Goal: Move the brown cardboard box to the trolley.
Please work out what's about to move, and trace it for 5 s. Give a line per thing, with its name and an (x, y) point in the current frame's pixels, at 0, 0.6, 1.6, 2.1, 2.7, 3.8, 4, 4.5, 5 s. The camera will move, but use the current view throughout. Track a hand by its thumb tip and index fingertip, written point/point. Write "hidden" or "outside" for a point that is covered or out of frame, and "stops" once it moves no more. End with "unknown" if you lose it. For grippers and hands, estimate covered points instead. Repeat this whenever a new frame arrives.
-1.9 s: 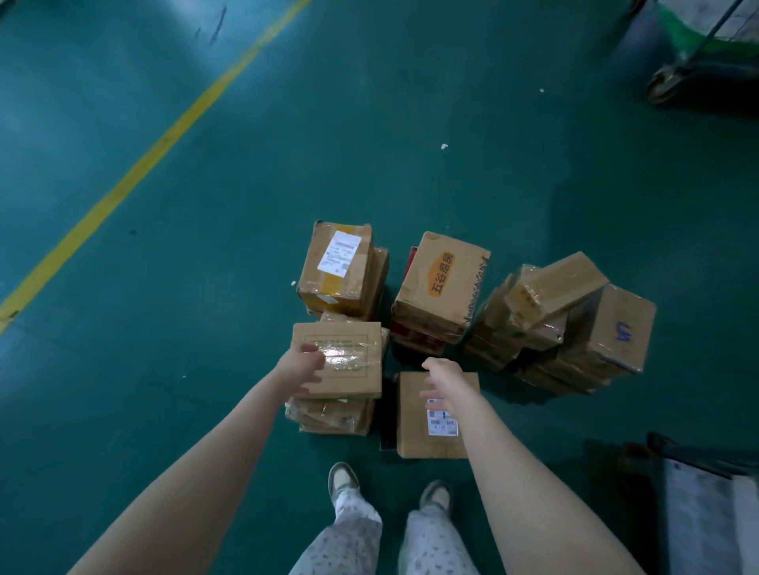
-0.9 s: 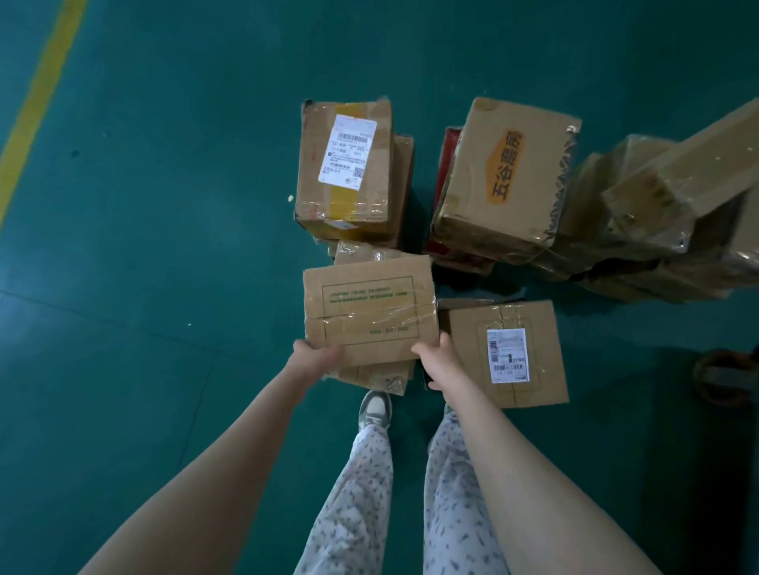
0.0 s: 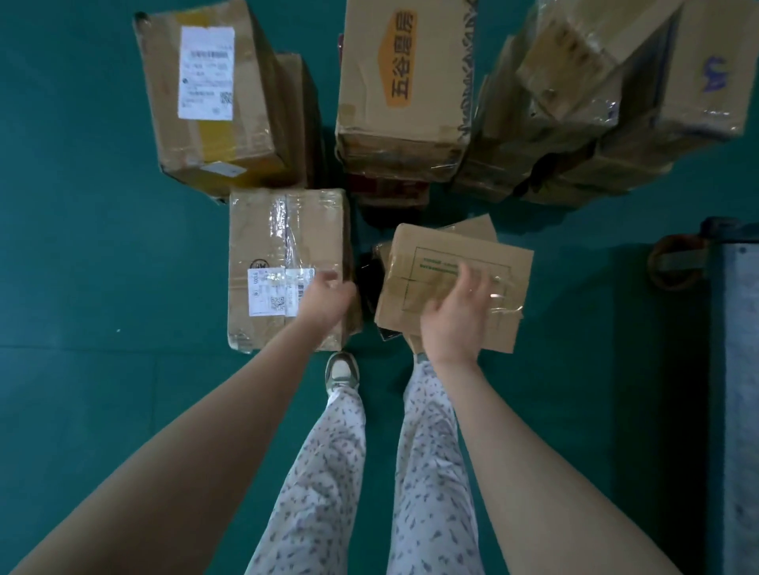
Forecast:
clear-taped cardboard box with white label: (287, 268) (285, 262) (521, 203) outside outside outside outside outside outside
left hand: (350, 283)/(336, 272) (254, 302)/(235, 303) (480, 59)/(394, 38) unknown
right hand: (437, 297)/(463, 260) (316, 313)/(348, 286) (672, 253)/(646, 259) outside unknown

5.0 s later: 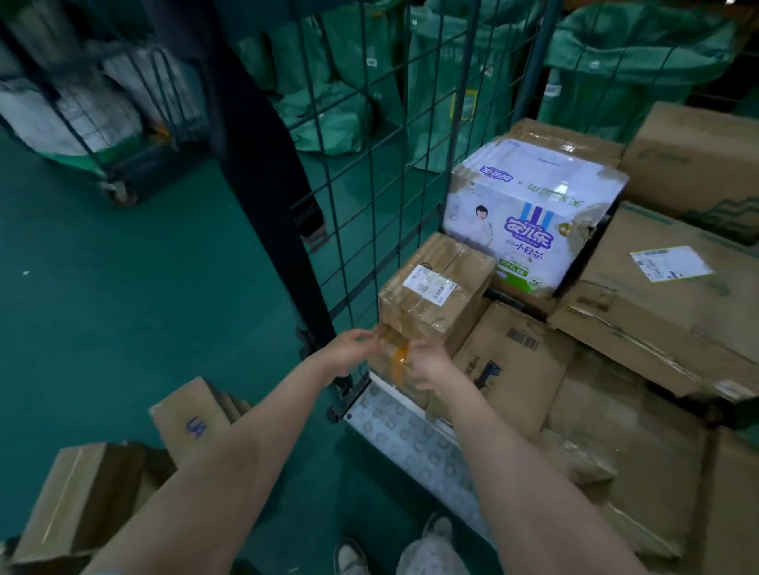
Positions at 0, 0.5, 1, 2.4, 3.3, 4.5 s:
left hand: (383, 343)/(375, 334) (326, 442)/(332, 428) outside outside outside outside
right hand: (407, 352)/(408, 347) (368, 423)/(357, 414) (326, 557)/(316, 545) outside outside outside

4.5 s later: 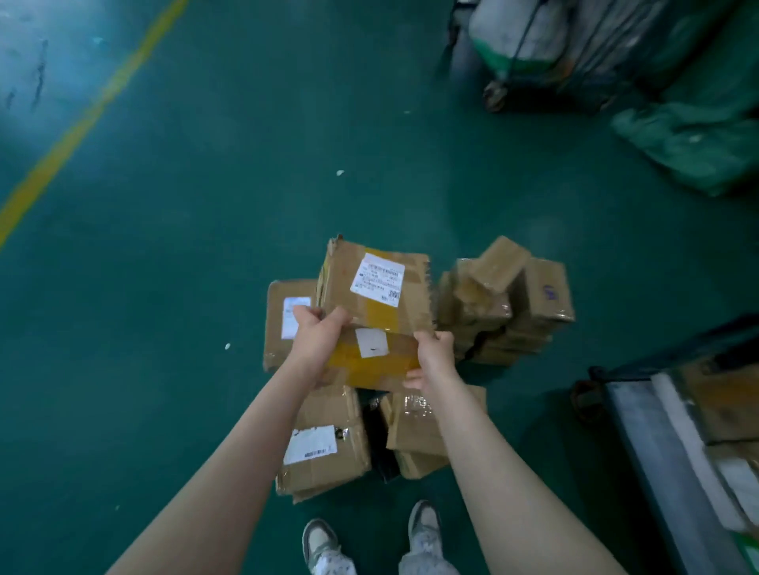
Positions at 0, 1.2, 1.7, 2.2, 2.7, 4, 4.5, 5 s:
cardboard box with yellow tape: (375, 311) outside outside outside outside outside stops
left hand: (344, 308)/(323, 310) outside outside outside outside outside outside (715, 369)/(686, 353)
right hand: (419, 332)/(424, 332) outside outside outside outside outside outside (750, 381)/(726, 374)

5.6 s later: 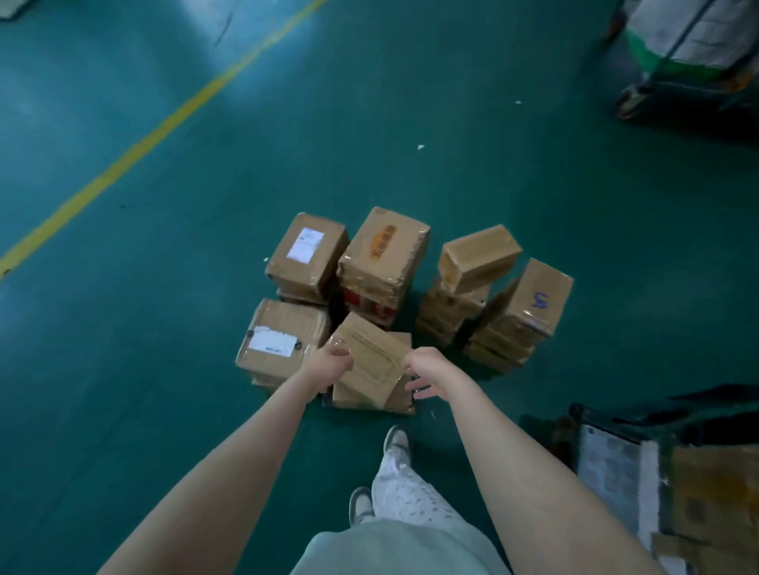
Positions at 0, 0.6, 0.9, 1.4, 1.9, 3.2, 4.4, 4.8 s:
plain cardboard box with white label: (307, 254) (307, 254) (307, 254) (306, 249) (301, 247) (402, 278) outside outside
left hand: (348, 362)/(348, 353) (288, 296)/(290, 292) (257, 274)/(255, 272) (266, 264)/(259, 262) (269, 247)/(263, 249) (340, 229)/(335, 231) outside outside
right hand: (400, 361)/(403, 359) (342, 309)/(341, 311) (309, 282)/(307, 286) (311, 276)/(328, 280) (310, 260)/(313, 265) (415, 334)/(413, 349) outside outside

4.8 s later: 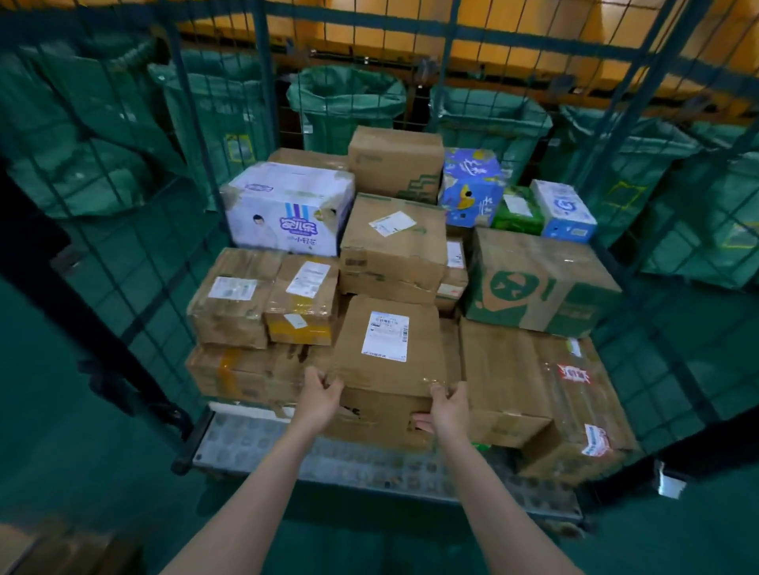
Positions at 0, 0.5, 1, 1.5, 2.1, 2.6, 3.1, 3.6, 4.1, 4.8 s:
plain cardboard box with white label: (387, 365) (378, 322) (369, 319) (366, 318) (368, 323) stops
left hand: (336, 374)/(328, 379) (346, 341)/(334, 336) (344, 344)/(325, 340) (352, 335)/(325, 343) (351, 334)/(318, 326) (350, 322)/(316, 321) (317, 367)/(285, 377) (222, 518)/(182, 537) outside outside
right hand: (436, 386)/(439, 388) (415, 346)/(417, 343) (399, 354)/(407, 348) (399, 353)/(402, 344) (397, 336)/(417, 340) (401, 326)/(408, 323) (366, 346)/(364, 336) (282, 442)/(280, 420) outside outside

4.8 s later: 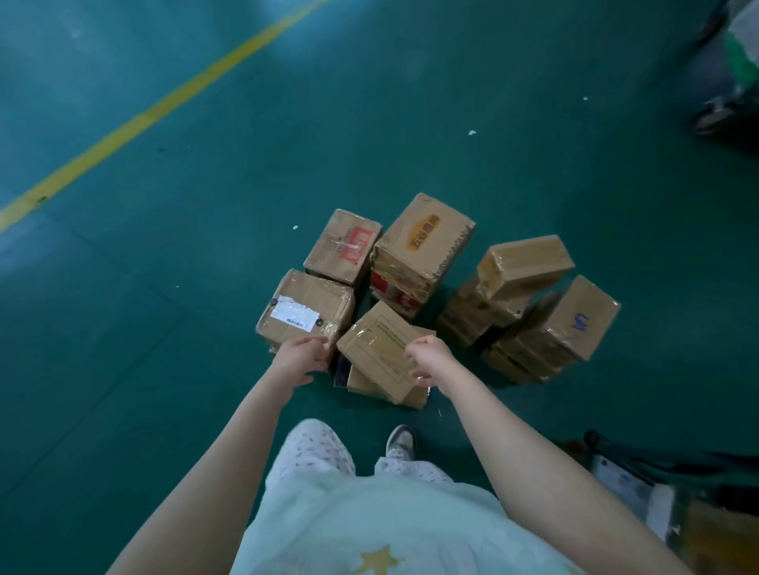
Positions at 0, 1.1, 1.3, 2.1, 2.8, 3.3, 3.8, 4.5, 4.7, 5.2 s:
cardboard box with red stamp print: (344, 247) (344, 247) (344, 247) (342, 244) (335, 176) (337, 126) (352, 176) outside outside outside
left hand: (319, 350)/(330, 341) (239, 229)/(249, 233) (263, 226)/(269, 229) (316, 261)/(311, 260) (311, 170)/(305, 168) (312, 78)/(309, 79) (317, 90)/(328, 86) outside outside outside
right hand: (405, 350)/(407, 345) (314, 257)/(314, 259) (329, 248)/(328, 251) (346, 273)/(355, 278) (351, 186)/(367, 194) (370, 125)/(392, 148) (376, 183)/(416, 241) outside outside unknown

